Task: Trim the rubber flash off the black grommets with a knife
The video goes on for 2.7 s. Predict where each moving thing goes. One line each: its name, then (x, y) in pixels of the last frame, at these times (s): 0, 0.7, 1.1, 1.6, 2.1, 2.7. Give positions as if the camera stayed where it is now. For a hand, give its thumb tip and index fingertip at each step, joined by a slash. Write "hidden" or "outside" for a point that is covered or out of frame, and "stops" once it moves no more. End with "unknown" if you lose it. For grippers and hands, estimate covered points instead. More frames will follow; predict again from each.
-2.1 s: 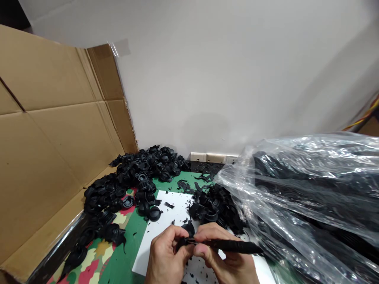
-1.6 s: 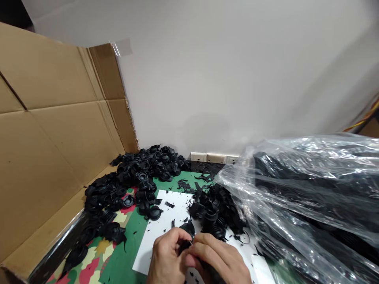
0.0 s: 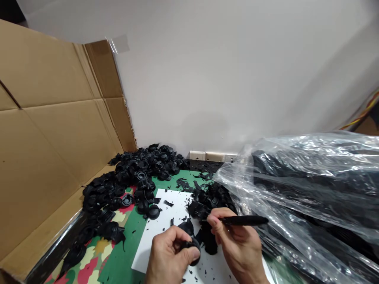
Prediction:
black-handled trimming knife: (236, 220) (228, 230) (225, 231) (226, 249) (232, 219) (209, 236)
black rubber grommet: (191, 248) (188, 246) (189, 248) (191, 252) (190, 248) (193, 256)
left hand: (196, 250)/(192, 248) (195, 246)/(188, 245) (199, 247)/(189, 246) (201, 250)/(190, 252) (196, 248)/(189, 245) (196, 256)/(195, 256)
right hand: (210, 218)/(210, 221) (206, 235)/(201, 233) (202, 234)/(199, 235) (203, 235)/(201, 241) (217, 219)/(213, 230) (214, 244)/(220, 255)

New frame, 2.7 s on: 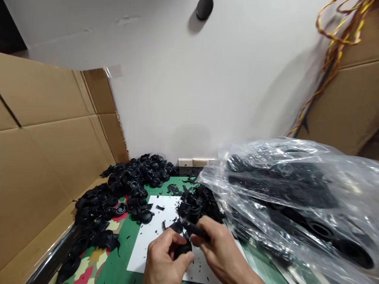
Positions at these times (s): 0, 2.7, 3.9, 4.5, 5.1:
black-handled trimming knife: (195, 230) (282, 205) (233, 207) (225, 209) (227, 208)
sheet of black grommets joined by flash: hidden (198, 227) (183, 229) (181, 228) (187, 240)
left hand: (186, 249)/(184, 249) (198, 221)/(199, 216) (175, 225)/(169, 228) (180, 205)/(186, 207) (180, 238)/(196, 243)
right hand: (200, 236)/(204, 244) (279, 203)/(286, 215) (217, 202)/(213, 205) (211, 208)/(208, 211) (212, 208)/(209, 210)

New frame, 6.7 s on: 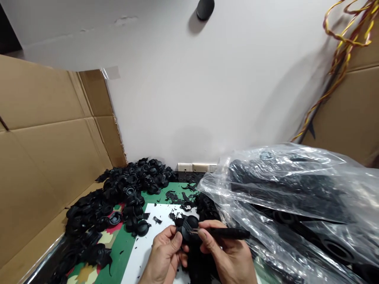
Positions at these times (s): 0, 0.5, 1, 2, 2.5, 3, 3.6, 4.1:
black-handled trimming knife: (221, 233) (211, 232) (225, 227) (219, 226) (217, 234) (216, 239) (218, 232) (217, 236)
black ribbed rubber grommet: (185, 230) (184, 237) (180, 231) (173, 226) (180, 229) (182, 230) stops
left hand: (184, 231)/(184, 236) (188, 238)/(186, 244) (182, 229)/(180, 238) (173, 222)/(172, 229) (180, 227)/(179, 235) (180, 229)/(180, 236) (184, 232)/(184, 240) (183, 235)/(182, 243)
right hand: (202, 229)/(201, 226) (206, 225)/(198, 230) (205, 227)/(203, 226) (203, 226)/(203, 229) (199, 234)/(197, 229) (195, 236)/(193, 235) (201, 231)/(200, 227) (197, 233)/(194, 231)

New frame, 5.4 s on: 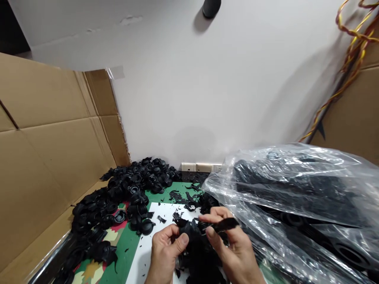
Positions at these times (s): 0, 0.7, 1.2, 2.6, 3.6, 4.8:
black-handled trimming knife: (220, 226) (224, 232) (220, 240) (225, 237) (216, 221) (211, 211)
black ribbed rubber grommet: (187, 231) (189, 231) (188, 231) (192, 237) (188, 233) (191, 240)
left hand: (189, 232)/(185, 242) (190, 231)/(188, 242) (193, 236)/(189, 245) (195, 240)/(187, 249) (190, 232)/(185, 244) (198, 246)/(196, 252)
right hand: (208, 226)/(202, 221) (204, 231)/(204, 225) (202, 234)/(199, 235) (211, 226)/(205, 229) (207, 222)/(201, 219) (202, 209)/(205, 220)

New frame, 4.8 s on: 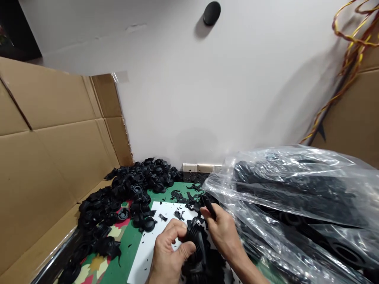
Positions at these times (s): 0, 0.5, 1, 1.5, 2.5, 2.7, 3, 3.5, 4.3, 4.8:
black-handled trimming knife: (210, 209) (214, 214) (190, 224) (198, 223) (214, 207) (219, 207) (224, 205) (214, 213) (204, 222) (199, 224)
sheet of black grommets joined by flash: (200, 252) (199, 251) (193, 263) (197, 261) (206, 237) (208, 237) (208, 232) (205, 217) stops
black ribbed rubber grommet: (190, 235) (176, 224) (180, 229) (184, 232) (179, 233) (172, 227) (144, 215) (162, 227) (171, 232) (179, 234)
left hand: (197, 240)/(195, 246) (178, 222)/(177, 229) (183, 229)/(178, 219) (187, 220)/(184, 228) (183, 231)/(176, 226) (171, 220)/(169, 218) (140, 217)/(145, 212) (159, 224)/(163, 219) (172, 228)/(171, 222) (182, 238)/(177, 225)
right hand: (202, 207)/(204, 218) (200, 210)/(198, 214) (187, 232)/(186, 233) (191, 225)/(194, 236) (210, 205)/(211, 215) (214, 204)/(215, 217) (215, 202)/(214, 211) (205, 210)/(200, 207) (189, 221)/(189, 231) (184, 232)/(188, 239)

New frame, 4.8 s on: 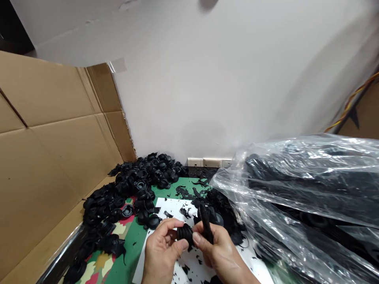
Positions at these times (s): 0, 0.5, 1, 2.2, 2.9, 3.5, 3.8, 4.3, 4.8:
black-handled trimming knife: (206, 224) (205, 225) (204, 225) (205, 225) (210, 227) (216, 229) (214, 235) (235, 209) (198, 227)
black ribbed rubber grommet: (185, 234) (185, 233) (177, 234) (183, 237) (175, 238) (177, 241) (177, 240) (182, 239) (181, 238)
left hand: (188, 239)/(182, 225) (187, 239)/(181, 226) (177, 220)/(179, 237) (184, 239)/(184, 233) (178, 237)/(179, 233) (180, 239)/(182, 238) (181, 241)/(184, 238) (184, 244)/(183, 236) (184, 243)/(184, 228)

